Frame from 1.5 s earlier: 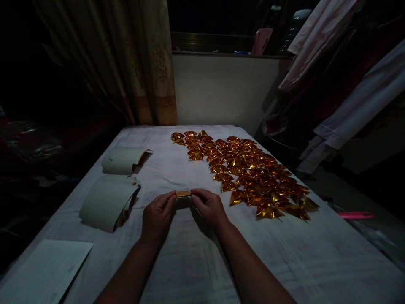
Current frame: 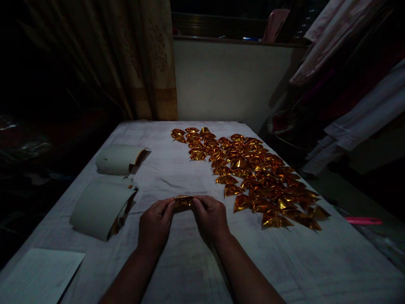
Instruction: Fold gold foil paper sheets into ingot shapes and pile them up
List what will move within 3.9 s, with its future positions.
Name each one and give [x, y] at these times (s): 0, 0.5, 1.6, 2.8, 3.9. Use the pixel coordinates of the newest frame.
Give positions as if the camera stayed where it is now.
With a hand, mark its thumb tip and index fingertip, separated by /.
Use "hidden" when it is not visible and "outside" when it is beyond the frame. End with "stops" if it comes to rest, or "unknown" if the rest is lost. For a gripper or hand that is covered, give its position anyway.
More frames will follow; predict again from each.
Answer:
folded gold foil ingot: [183, 203] [183, 206] [184, 205] [173, 149] [175, 143]
left hand: [173, 202]/[176, 200] [173, 201]/[176, 203] [173, 201]/[176, 202] [151, 192]/[160, 191] [155, 193]/[164, 193]
right hand: [195, 199]/[189, 199] [194, 202]/[187, 205] [197, 200]/[195, 205] [188, 150]/[189, 153] [185, 141]/[185, 142]

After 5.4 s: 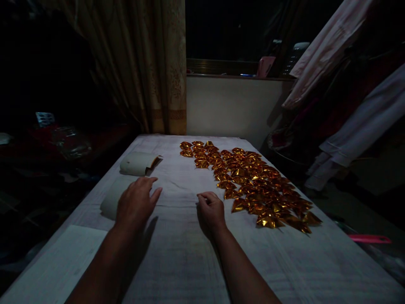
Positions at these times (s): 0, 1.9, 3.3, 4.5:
gold foil paper sheet: [114, 199] [164, 202] [176, 217] [182, 216]
left hand: [160, 189]/[158, 181] [158, 187]/[162, 191] [166, 198]/[173, 193] [174, 207]/[176, 201]
right hand: [201, 196]/[197, 199] [199, 193]/[194, 195] [196, 225]/[192, 225] [193, 220]/[185, 218]

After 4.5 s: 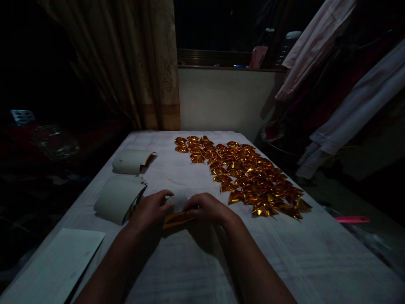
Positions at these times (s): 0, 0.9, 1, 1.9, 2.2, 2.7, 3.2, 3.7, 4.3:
gold foil paper sheet: [178, 212] [180, 211] [180, 212] [180, 209] [179, 206] stops
left hand: [170, 204]/[171, 198] [179, 209]/[179, 205] [177, 208]/[179, 205] [171, 202]/[172, 203] [170, 199]/[168, 203] stops
right hand: [190, 215]/[181, 214] [188, 203]/[183, 194] [188, 203]/[182, 195] [192, 201]/[190, 203] [193, 199]/[190, 201] [192, 198]/[192, 201] [194, 196]/[192, 199] stops

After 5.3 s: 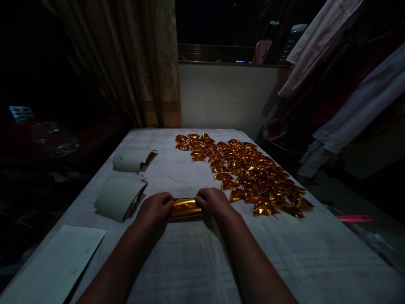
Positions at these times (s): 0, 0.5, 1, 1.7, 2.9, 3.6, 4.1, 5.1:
left hand: [172, 202]/[173, 205] [174, 204]/[179, 199] [183, 208]/[182, 206] [182, 208]/[181, 207] [186, 215]/[182, 207] [190, 216]/[182, 206] [183, 216]/[181, 206] [172, 218]/[178, 194]
right hand: [197, 197]/[196, 200] [197, 197]/[198, 199] [197, 194]/[196, 194] [189, 211]/[189, 211] [202, 220]/[202, 214] [200, 221]/[201, 215] [201, 221]/[202, 216] [189, 194]/[187, 186]

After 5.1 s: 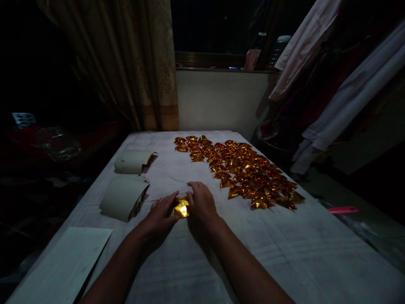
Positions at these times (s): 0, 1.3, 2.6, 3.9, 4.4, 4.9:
left hand: [175, 216]/[179, 193] [195, 231]/[196, 209] [185, 210]/[187, 197] stops
right hand: [190, 192]/[188, 185] [194, 202]/[193, 190] [194, 198]/[193, 187] [190, 165]/[192, 161] [191, 170]/[190, 164] [196, 202]/[192, 191]

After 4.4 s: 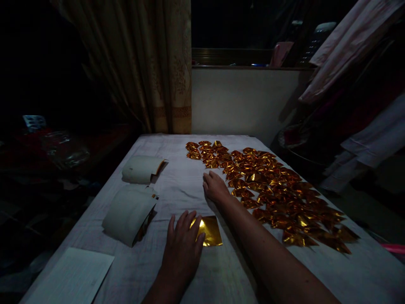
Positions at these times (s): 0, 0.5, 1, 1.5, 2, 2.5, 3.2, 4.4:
left hand: [199, 232]/[202, 217] [199, 233]/[201, 216] [191, 238]/[190, 217] [190, 236]/[189, 217] [189, 238]/[193, 219] [186, 238]/[190, 220] [198, 245]/[198, 239] [192, 237]/[187, 244]
right hand: [205, 183]/[204, 174] [211, 226]/[207, 209] [215, 226]/[210, 207] [207, 241]/[206, 219] [209, 240]/[207, 219] [211, 241]/[209, 219] [209, 246]/[205, 236] [217, 234]/[219, 242]

